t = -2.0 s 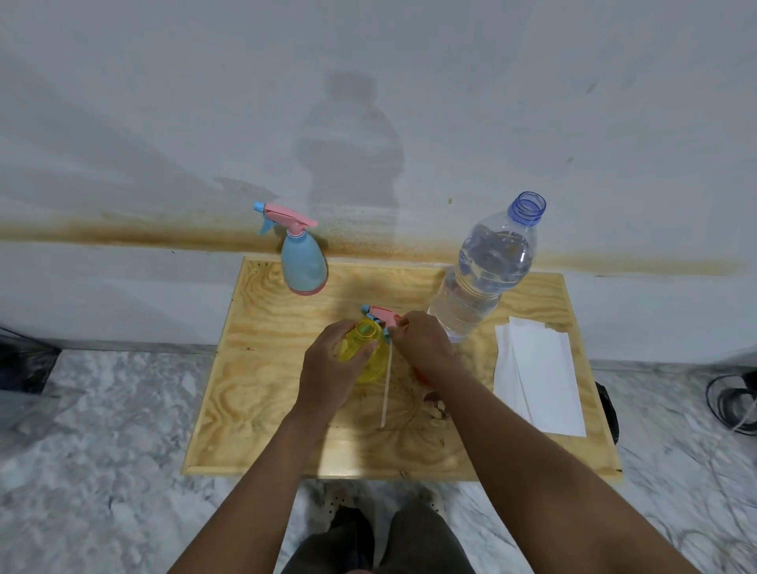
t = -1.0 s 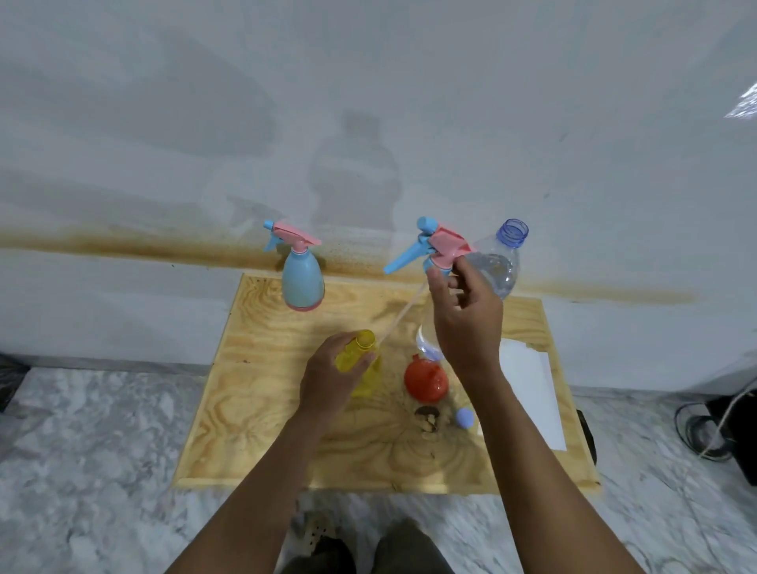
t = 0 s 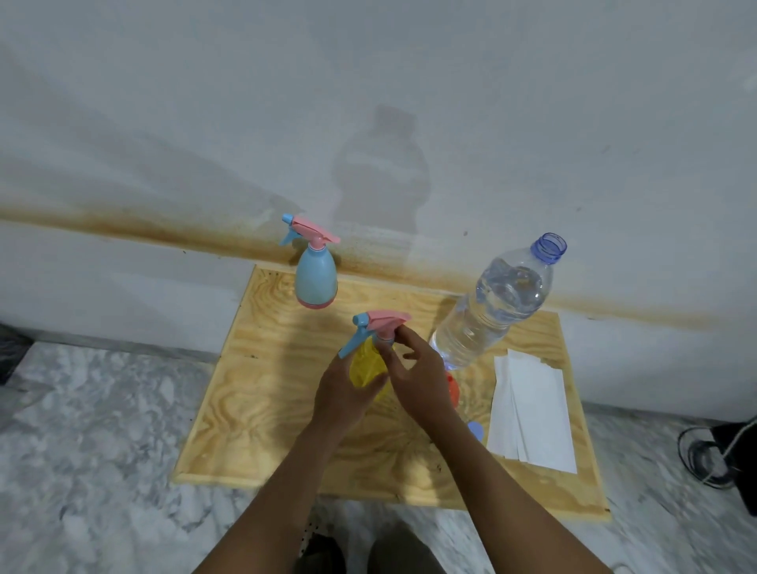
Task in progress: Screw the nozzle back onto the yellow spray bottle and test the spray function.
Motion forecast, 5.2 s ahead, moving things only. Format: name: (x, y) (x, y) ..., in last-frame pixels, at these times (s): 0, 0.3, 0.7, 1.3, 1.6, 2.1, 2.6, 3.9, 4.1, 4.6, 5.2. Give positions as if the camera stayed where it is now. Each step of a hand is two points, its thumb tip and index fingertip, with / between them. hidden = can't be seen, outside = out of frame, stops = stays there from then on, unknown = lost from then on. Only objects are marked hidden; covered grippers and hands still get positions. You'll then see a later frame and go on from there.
pink and blue spray nozzle: (383, 323) (382, 331) (388, 321) (412, 261) (424, 248) (422, 241) (411, 244) (402, 252) (397, 258) (406, 259) (439, 271)
yellow spray bottle: (367, 365) (367, 367) (367, 368) (377, 344) (380, 338) (383, 341) (385, 343) (378, 357) (374, 357) (387, 369) (409, 385)
left hand: (389, 372)/(366, 341) (392, 374)/(370, 341) (392, 377)/(366, 338) (406, 347)/(385, 299) (414, 335)/(394, 285) (410, 325)/(397, 280) (415, 326)/(393, 278) (407, 350)/(392, 294) (405, 352)/(387, 295) (415, 362)/(390, 316) (382, 365)/(362, 332)
right hand: (380, 343)/(379, 326) (377, 351)/(384, 334) (376, 344)/(383, 328) (401, 291)/(392, 278) (388, 276)/(408, 270) (391, 268)/(405, 255) (403, 274)/(393, 254) (391, 292)/(383, 287) (382, 297)/(379, 292) (384, 292)/(388, 254) (415, 288)/(395, 275)

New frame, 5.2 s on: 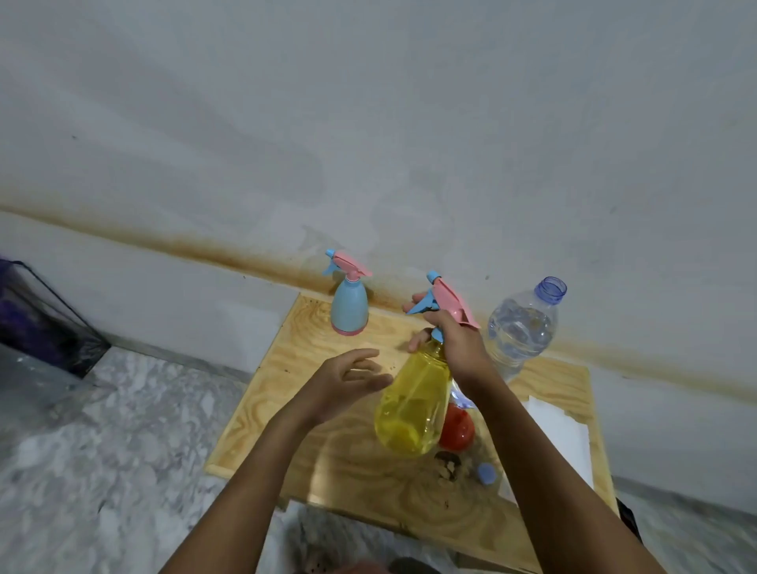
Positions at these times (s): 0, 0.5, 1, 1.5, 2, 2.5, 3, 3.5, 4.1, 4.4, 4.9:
pink and blue spray nozzle: (450, 302) (433, 335) (374, 360) (363, 358) (368, 355) (391, 348) (393, 304) (407, 277) (412, 275) stops
yellow spray bottle: (415, 401) (440, 441) (426, 456) (412, 446) (415, 449) (409, 429) (391, 375) (401, 321) (401, 313) (402, 310) (406, 317)
left hand: (393, 379)/(381, 354) (357, 432)/(329, 412) (355, 436)/(323, 404) (355, 436)/(324, 402) (355, 436)/(322, 397) (377, 434)/(357, 395) (414, 385)/(390, 349) (418, 331)/(395, 305) (415, 318)/(406, 295) (421, 315)/(407, 300) (408, 338)/(404, 333)
right hand: (427, 314)/(411, 303) (417, 352)/(405, 339) (359, 365)/(358, 381) (354, 362)/(344, 363) (362, 359)/(352, 358) (379, 362)/(378, 351) (382, 325)/(395, 309) (401, 300)/(412, 291) (407, 295)/(420, 291) (413, 299)/(423, 291) (440, 345)/(436, 337)

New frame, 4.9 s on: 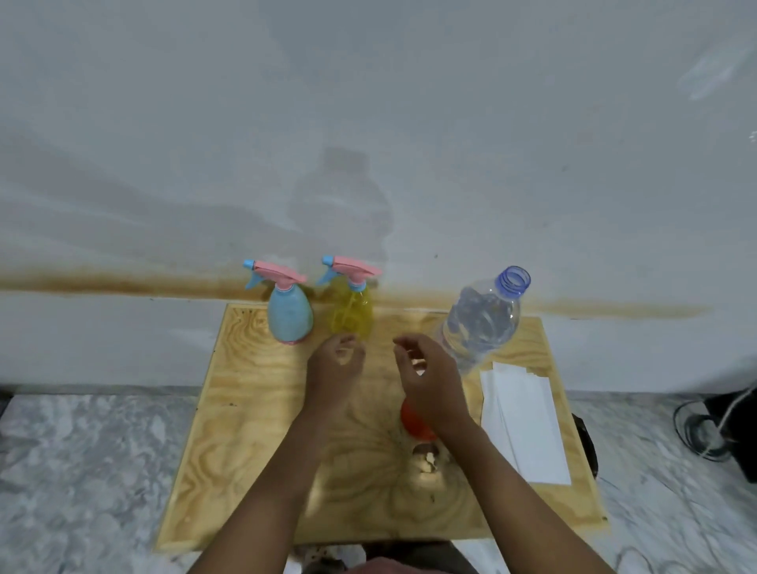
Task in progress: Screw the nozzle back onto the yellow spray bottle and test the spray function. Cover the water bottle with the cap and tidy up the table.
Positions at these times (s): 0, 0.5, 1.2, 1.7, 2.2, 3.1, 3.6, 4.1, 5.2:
large clear water bottle: (480, 322) (480, 322) (474, 336) (476, 342) (473, 343) (474, 346) (475, 345) (474, 347) (471, 335)
blue bottle cap: hidden (469, 457) (476, 444) (579, 296) (528, 280) (528, 282) (528, 282) (528, 284) (511, 279)
left hand: (362, 344)/(357, 338) (518, 327)/(472, 266) (513, 317)/(485, 279) (516, 317)/(483, 277) (515, 319)/(475, 276) (514, 316)/(483, 274) (512, 316)/(486, 278) (511, 315)/(476, 273) (446, 401)/(416, 378)
right hand: (399, 350)/(393, 341) (465, 457)/(476, 437) (466, 443)/(469, 433) (558, 306)/(561, 275) (519, 280)/(506, 256) (505, 284)/(516, 262) (500, 283)/(502, 267) (508, 286)/(509, 273) (476, 360)/(494, 312)

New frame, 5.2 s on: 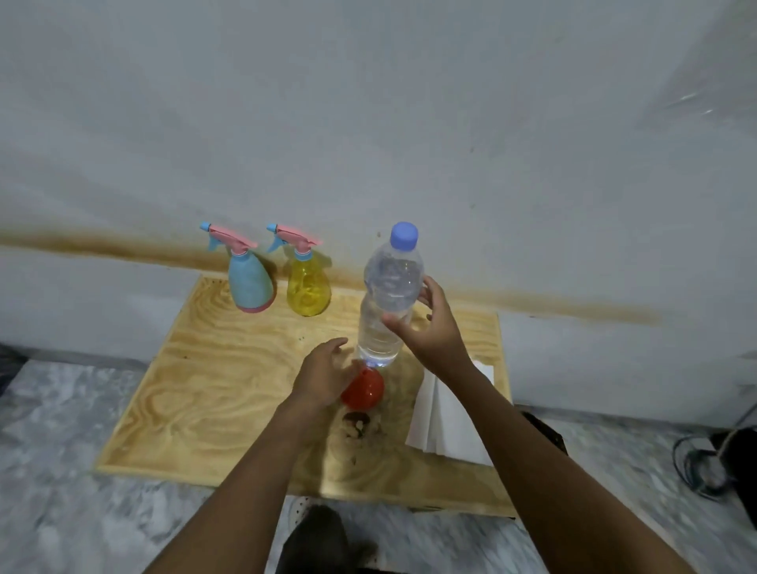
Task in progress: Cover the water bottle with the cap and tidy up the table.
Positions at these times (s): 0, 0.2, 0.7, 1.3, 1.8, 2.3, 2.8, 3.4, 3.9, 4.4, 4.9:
large clear water bottle: (389, 298) (388, 299) (391, 297) (414, 265) (418, 256) stops
blue bottle cap: (405, 236) (403, 235) (404, 237) (430, 198) (433, 191) stops
red funnel: (363, 388) (365, 387) (352, 379) (356, 313) stops
white paper towel: (457, 426) (457, 426) (457, 426) (457, 426) (457, 426) (457, 426) (457, 426) (457, 426) (457, 426) (464, 402) (475, 393)
left hand: (369, 364)/(349, 344) (372, 386)/(362, 367) (347, 368)/(343, 360) (353, 300)/(348, 293) (359, 292)/(354, 286) (368, 329)/(349, 308) (395, 407)/(381, 376) (399, 415)/(381, 380) stops
right hand: (382, 315)/(410, 278) (375, 315)/(407, 276) (372, 308)/(410, 272) (391, 268)/(432, 244) (394, 258)/(434, 234) (409, 282)/(443, 262) (454, 401)/(466, 397) (476, 406)/(474, 408) (486, 404)/(487, 402) (496, 399)/(490, 400) (510, 372)/(495, 372)

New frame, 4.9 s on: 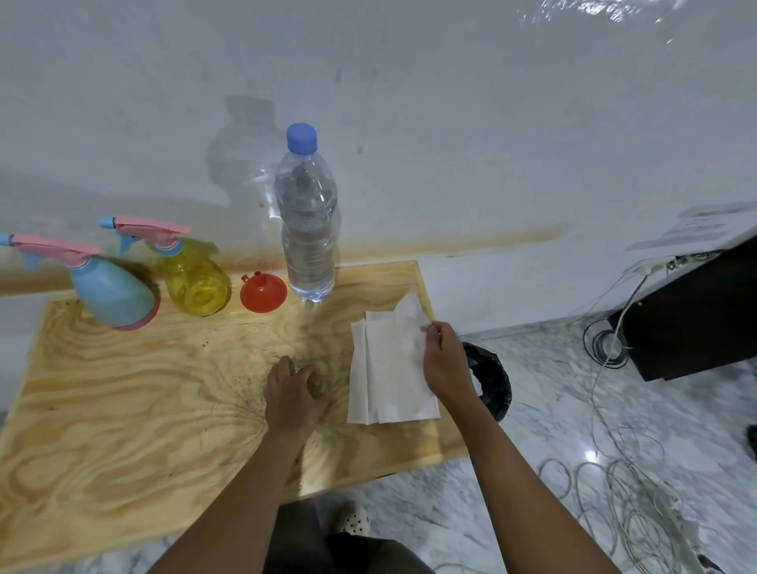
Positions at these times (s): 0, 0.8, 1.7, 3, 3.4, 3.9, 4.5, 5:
white paper towel: (405, 356) (371, 334) (139, 350) (138, 358) (142, 354) (78, 370) (58, 369) (105, 356)
left hand: (333, 395)/(309, 364) (331, 390)/(307, 359) (116, 445)/(50, 428) (110, 451)/(34, 430) stops
right hand: (434, 326)/(421, 329) (371, 300)/(390, 323) (175, 331)/(171, 330) (146, 377)/(148, 373) (145, 377)/(133, 355) (89, 391)/(63, 373) (76, 392)/(44, 372) (112, 383)/(92, 362)

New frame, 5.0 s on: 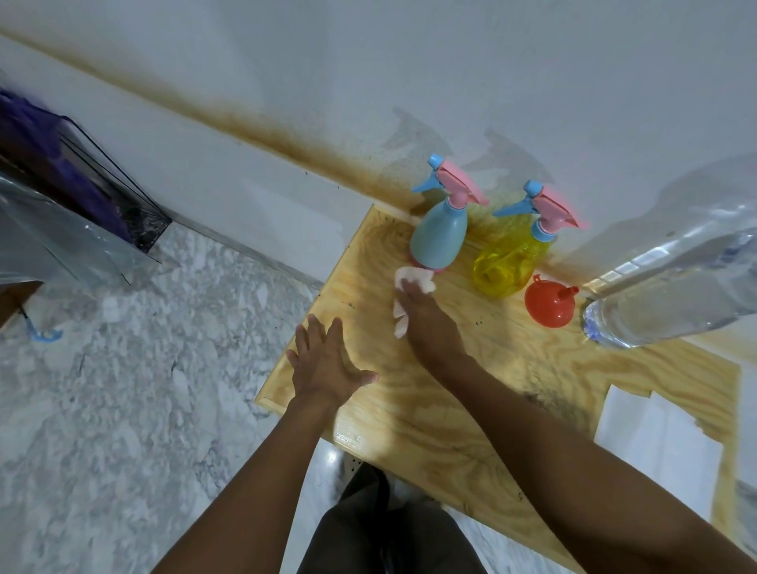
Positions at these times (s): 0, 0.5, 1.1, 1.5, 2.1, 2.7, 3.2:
white paper towel: (412, 290) (374, 331) (488, 386) (698, 496) outside outside outside
left hand: (378, 371)/(333, 314) (378, 370)/(333, 315) (419, 376)/(395, 339) (611, 461)/(610, 463) (742, 539)/(719, 490) (746, 541)/(730, 480) (744, 540)/(726, 480)
right hand: (401, 314)/(392, 286) (384, 362)/(364, 337) (509, 368)/(501, 349) (715, 481)/(711, 474) outside outside outside

